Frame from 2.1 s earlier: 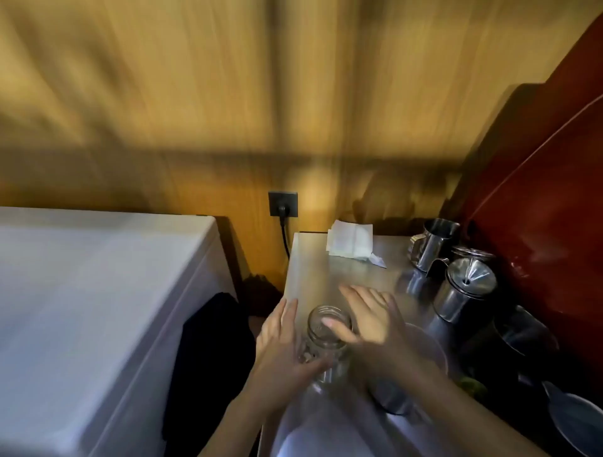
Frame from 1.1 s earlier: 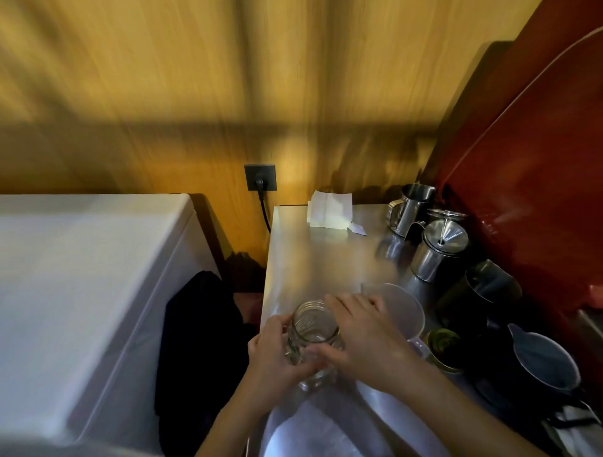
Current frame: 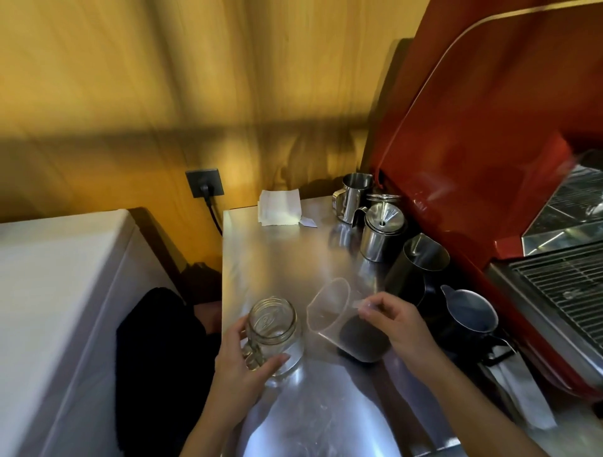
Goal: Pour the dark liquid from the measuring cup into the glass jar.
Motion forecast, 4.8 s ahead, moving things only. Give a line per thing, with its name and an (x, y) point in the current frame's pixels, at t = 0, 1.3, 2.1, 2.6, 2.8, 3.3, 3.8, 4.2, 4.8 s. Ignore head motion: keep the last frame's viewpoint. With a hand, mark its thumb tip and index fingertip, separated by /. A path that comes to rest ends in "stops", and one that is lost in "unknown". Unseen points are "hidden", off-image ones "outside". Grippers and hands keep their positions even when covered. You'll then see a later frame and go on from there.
clear plastic measuring cup: (347, 321) (311, 281) (291, 288) (282, 293) (279, 294) (275, 289) (272, 288) (275, 286) (282, 279)
left hand: (293, 360)/(259, 316) (260, 334)/(264, 336) (255, 331)/(265, 339) (255, 331)/(263, 342) (257, 332)/(264, 344) (258, 329)/(265, 341) (256, 330)/(265, 341) (257, 332)/(263, 345) (257, 333)/(262, 347)
right hand: (358, 308)/(362, 315) (317, 249)/(306, 236) (275, 268)/(282, 259) (260, 279)/(273, 265) (258, 281)/(271, 267) (253, 284)/(269, 271) (252, 286)/(270, 271) (258, 285)/(274, 272) (266, 283)/(275, 270)

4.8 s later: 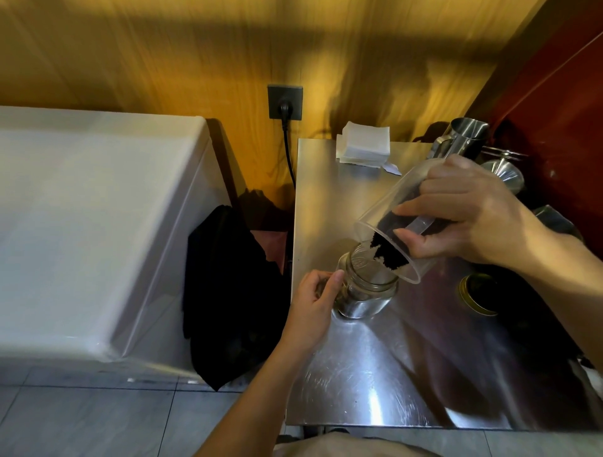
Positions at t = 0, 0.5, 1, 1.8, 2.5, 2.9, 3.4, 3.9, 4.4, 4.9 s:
clear plastic measuring cup: (412, 221) (401, 224) (403, 221) (402, 223) (401, 223) (404, 221) (400, 223) (403, 220) (397, 224) (399, 224)
right hand: (391, 222)/(397, 210) (387, 229)/(394, 219) (385, 230)/(393, 219) (382, 231)/(392, 222) (382, 234)/(394, 225) (382, 228)/(397, 222) (380, 236)/(394, 228) (383, 229)/(399, 222) (380, 237)/(392, 228) (384, 240)/(396, 232)

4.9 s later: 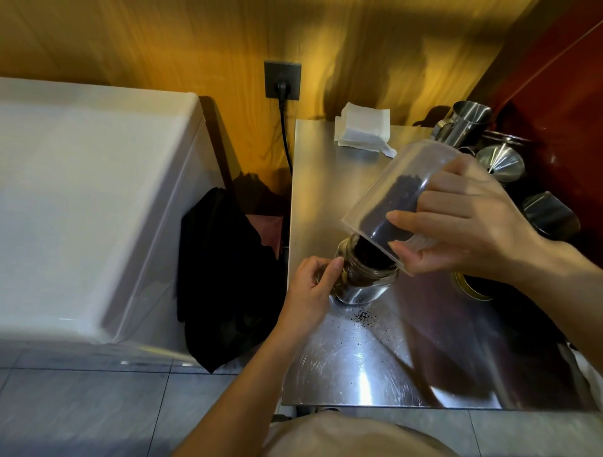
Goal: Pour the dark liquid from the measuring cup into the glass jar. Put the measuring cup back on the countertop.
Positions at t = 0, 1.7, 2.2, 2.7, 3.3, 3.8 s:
clear plastic measuring cup: (402, 204) hidden hidden hidden (470, 210) (454, 221)

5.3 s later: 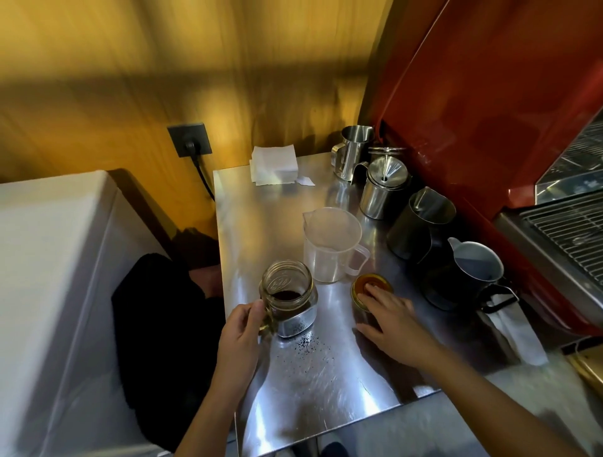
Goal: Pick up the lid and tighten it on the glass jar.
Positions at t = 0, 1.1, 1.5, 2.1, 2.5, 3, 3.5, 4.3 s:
gold metal jar lid: (372, 291) (344, 261) (291, 281) (287, 280) (286, 281) stops
left hand: (258, 304)/(267, 320) (260, 304)/(270, 319) (262, 303)/(273, 304) (265, 302)/(275, 301) (269, 301)/(276, 295) (310, 314)/(271, 272) (310, 313)/(276, 269) (311, 315)/(280, 270)
right hand: (354, 318)/(356, 285) (339, 286)/(333, 239) (288, 309)/(278, 262) (290, 308)/(267, 270) (294, 303)/(261, 273) (276, 312)/(265, 259) (275, 318)/(266, 257) (270, 315)/(267, 261)

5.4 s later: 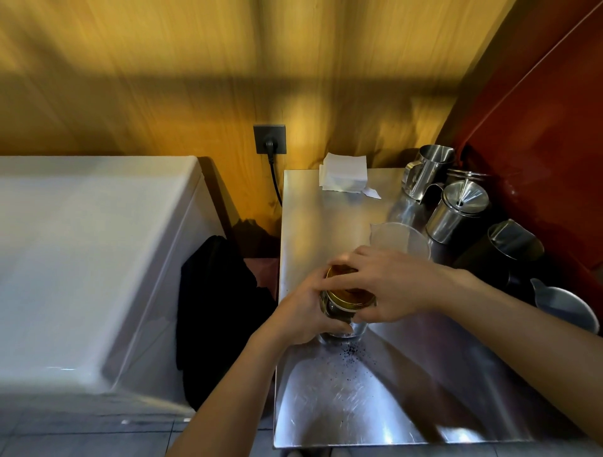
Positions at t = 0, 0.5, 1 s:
right hand: (349, 317)/(312, 279) (337, 312)/(330, 274) (328, 312)/(333, 272)

